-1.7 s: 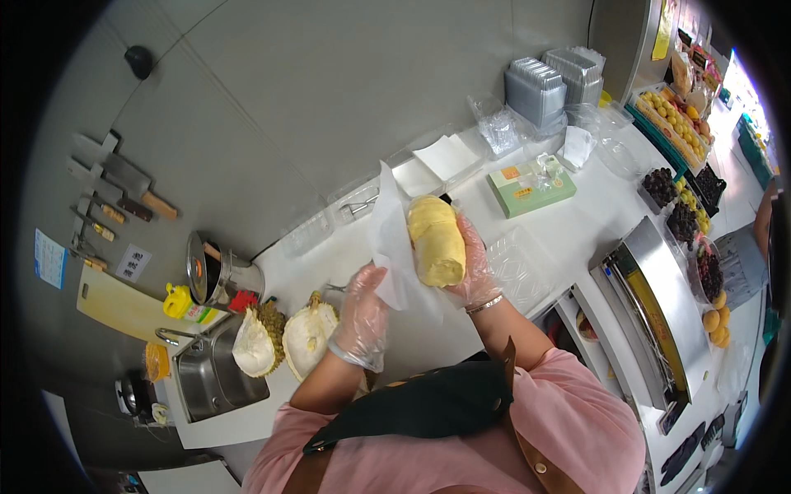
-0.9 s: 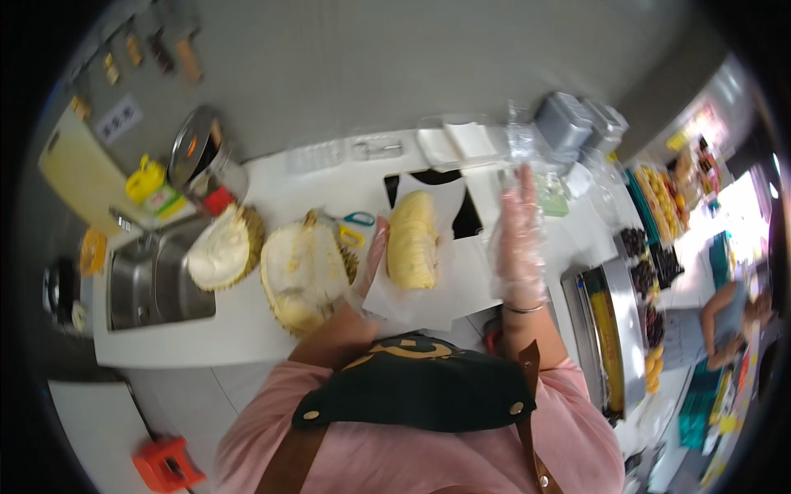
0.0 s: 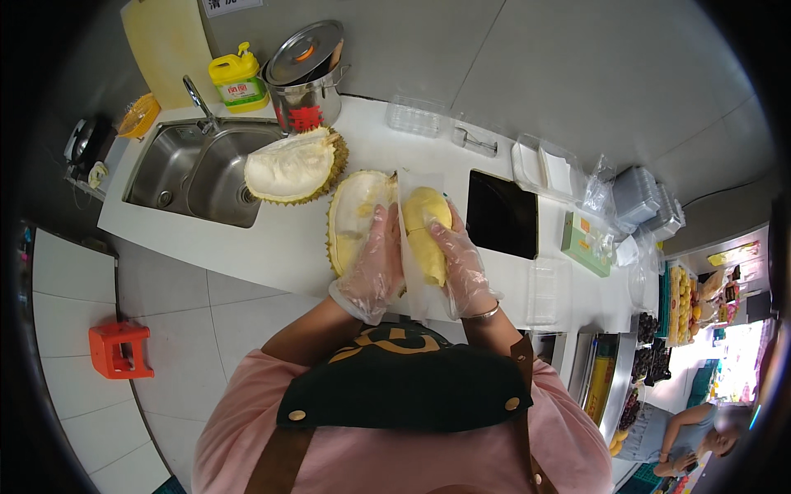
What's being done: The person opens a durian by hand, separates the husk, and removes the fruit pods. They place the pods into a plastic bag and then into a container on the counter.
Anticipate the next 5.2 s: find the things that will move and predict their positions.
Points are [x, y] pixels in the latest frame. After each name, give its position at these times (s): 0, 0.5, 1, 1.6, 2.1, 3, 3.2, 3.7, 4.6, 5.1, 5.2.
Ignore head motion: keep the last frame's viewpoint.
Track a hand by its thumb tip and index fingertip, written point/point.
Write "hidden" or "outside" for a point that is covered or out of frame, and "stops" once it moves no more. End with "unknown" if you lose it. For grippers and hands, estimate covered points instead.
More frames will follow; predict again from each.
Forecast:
large yellow durian pod: [426, 232] [434, 224] [415, 229] [302, 226] [288, 226] [334, 165] [346, 171] [363, 195] [350, 180] [364, 196] [366, 194]
white paper sheet: [423, 247] [416, 234] [395, 235] [288, 246] [275, 246] [340, 203] [349, 207] [348, 207] [341, 204] stops
left hand: [378, 204]/[414, 201] [388, 240]/[401, 209] [396, 227]/[414, 202] [264, 215]/[299, 194] [251, 210]/[284, 196] [291, 171]/[350, 149] [306, 170]/[359, 152] [306, 171]/[362, 152] [306, 167]/[361, 147] [332, 163]/[371, 147] [330, 165]/[378, 152]
right hand: [432, 223]/[441, 203] [448, 214]/[448, 191] [426, 222]/[432, 191] [393, 213]/[389, 193] [376, 206]/[375, 200] [335, 195]/[330, 187] [348, 188]/[342, 179] [348, 194]/[339, 193] [354, 195]/[354, 188] [371, 178]/[358, 164] [386, 185]/[371, 151]

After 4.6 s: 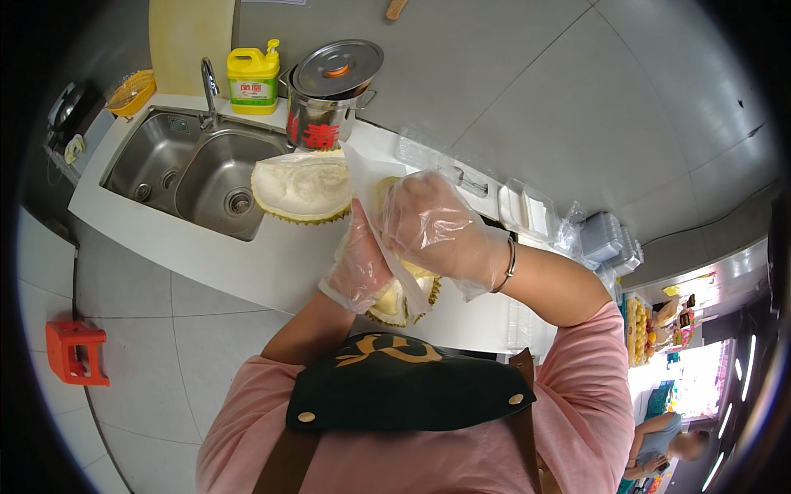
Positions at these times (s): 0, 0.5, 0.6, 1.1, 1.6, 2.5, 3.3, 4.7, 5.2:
large yellow durian pod: [393, 210] [413, 229] [418, 227] [509, 272] [548, 333] [553, 316] [499, 324] [516, 324] [522, 320]
white paper sheet: [382, 232] [392, 231] [398, 229] [510, 263] [556, 321] [566, 307] [506, 325] hidden [521, 322]
left hand: [352, 191]/[406, 180] [387, 193]/[423, 184] [389, 195]/[429, 189] [501, 238]/[512, 249] [555, 302]/[554, 304] [555, 286]/[558, 291] [492, 298]/[489, 290] [525, 289]/[522, 270] [482, 334]/[481, 317]
right hand: [403, 227]/[403, 220] [438, 216]/[430, 202] [446, 223]/[444, 192] [539, 262]/[509, 244] [565, 322]/[553, 309] [574, 312]/[560, 301] [514, 309]/[500, 309] [515, 315]/[530, 306] [550, 266]/[523, 240]

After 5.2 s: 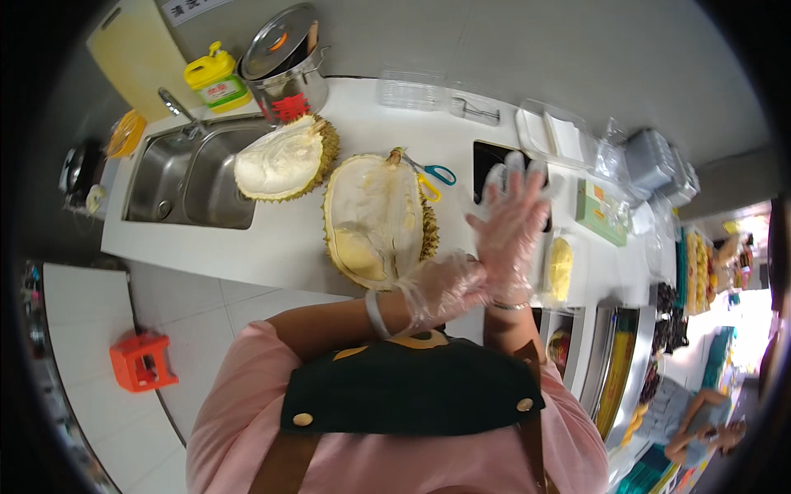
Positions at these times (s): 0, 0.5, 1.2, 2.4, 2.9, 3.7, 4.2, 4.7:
small yellow durian pod: [357, 253] [357, 253] [357, 253] [371, 225] [398, 226] [425, 222] [487, 254] [563, 283]
large durian husk section: [377, 220] [377, 220] [375, 223] [403, 215] [400, 210] [385, 207] [369, 212] [378, 208]
left hand: [484, 299]/[482, 277] [435, 300]/[436, 298] [335, 221]/[355, 218] [370, 180]/[353, 189] [378, 182]/[354, 187] [357, 175]/[345, 183] [323, 191]/[334, 187] [317, 121]/[315, 135]
right hand: [559, 206]/[532, 172] [525, 251]/[528, 201] [424, 231]/[445, 221] [370, 228]/[398, 198] [404, 224]/[420, 204] [421, 222]/[427, 200] [521, 249]/[504, 222] [590, 287]/[579, 261]

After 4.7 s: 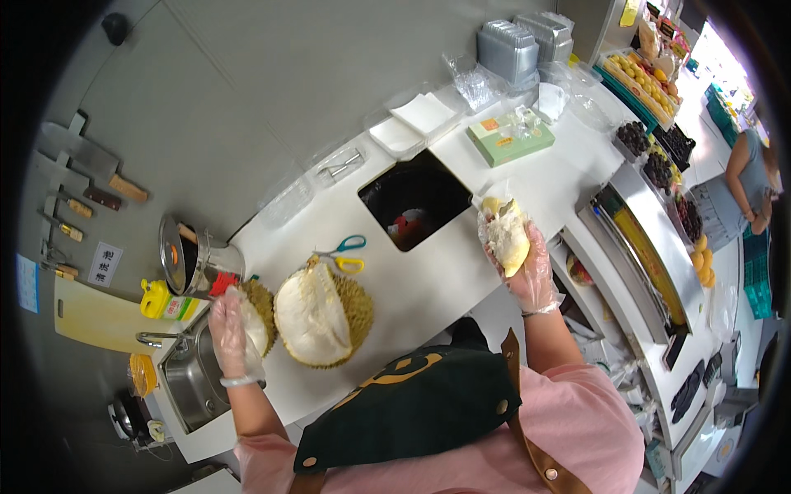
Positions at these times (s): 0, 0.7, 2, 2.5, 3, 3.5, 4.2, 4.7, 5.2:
small yellow durian pod: [508, 240] [542, 234] [521, 221] [500, 205] [461, 241] [450, 267] [449, 205] [462, 212] [408, 226]
white paper sheet: [395, 136] [395, 136] [394, 133] [419, 126] [417, 201] [420, 266] [414, 222] [425, 228] [401, 229]
left hand: [231, 297]/[240, 305] [421, 142]/[401, 126] [402, 140]/[397, 129] [417, 141]/[418, 131] [396, 231]/[412, 212] [404, 255]/[417, 251] [428, 265]/[431, 233] [415, 226]/[435, 209] [372, 240]/[414, 215]
right hand: [531, 222]/[505, 208] [572, 193]/[543, 187] [554, 177]/[528, 176] [534, 171]/[502, 164] [490, 214]/[456, 206] [450, 279]/[432, 247] [441, 237]/[461, 184] [448, 237]/[464, 186] [410, 254]/[442, 192]

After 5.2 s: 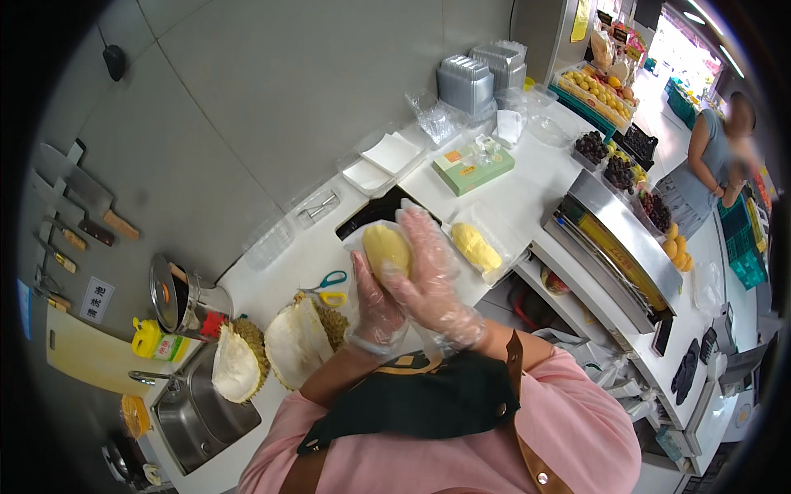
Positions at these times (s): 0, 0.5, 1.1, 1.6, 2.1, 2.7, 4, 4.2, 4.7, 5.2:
small yellow durian pod: [387, 253] [395, 287] [389, 283] [416, 260] [452, 241] [535, 229] [479, 235] [477, 233] [486, 225] [486, 225]
white paper sheet: [381, 253] [419, 285] [409, 270] [435, 249] [467, 225] [541, 214] [484, 228] [480, 224] hidden hidden
left hand: [356, 263]/[391, 240] [370, 255]/[403, 259] [369, 252]/[399, 252] [403, 236]/[428, 234] [448, 253]/[446, 222] [446, 218]/[441, 203] [447, 232]/[446, 230] [448, 230]/[445, 227] [259, 252]/[250, 250] [291, 372]/[290, 370]
right hand: [390, 273]/[413, 215] [466, 208]/[430, 226] [452, 270]/[429, 252] [445, 273]/[448, 245] [450, 248]/[450, 229] [536, 214]/[536, 212] [481, 223]/[485, 212] [481, 230]/[481, 219] [497, 213]/[496, 202] [339, 339]/[338, 303]

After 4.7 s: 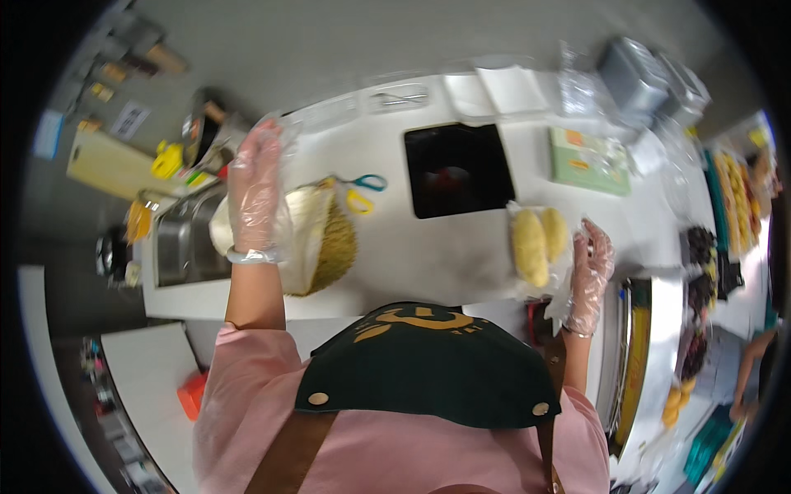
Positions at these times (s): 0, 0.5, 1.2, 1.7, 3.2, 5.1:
large durian husk section: [315, 238] [306, 242] [309, 240] [303, 241] [299, 244] [328, 186]
durian husk wedge with pod: hidden hidden hidden [337, 245] [348, 254] [390, 257]
left hand: [276, 141]/[274, 129] [275, 260]/[281, 252] [296, 260]/[299, 231] [290, 260]/[298, 235] [278, 263]/[288, 239] [286, 167]/[308, 143]
right hand: [573, 235]/[581, 222] [335, 254]/[355, 216] [333, 294]/[330, 255] [340, 286]/[335, 253] [345, 293]/[358, 258] [418, 296]/[429, 260]

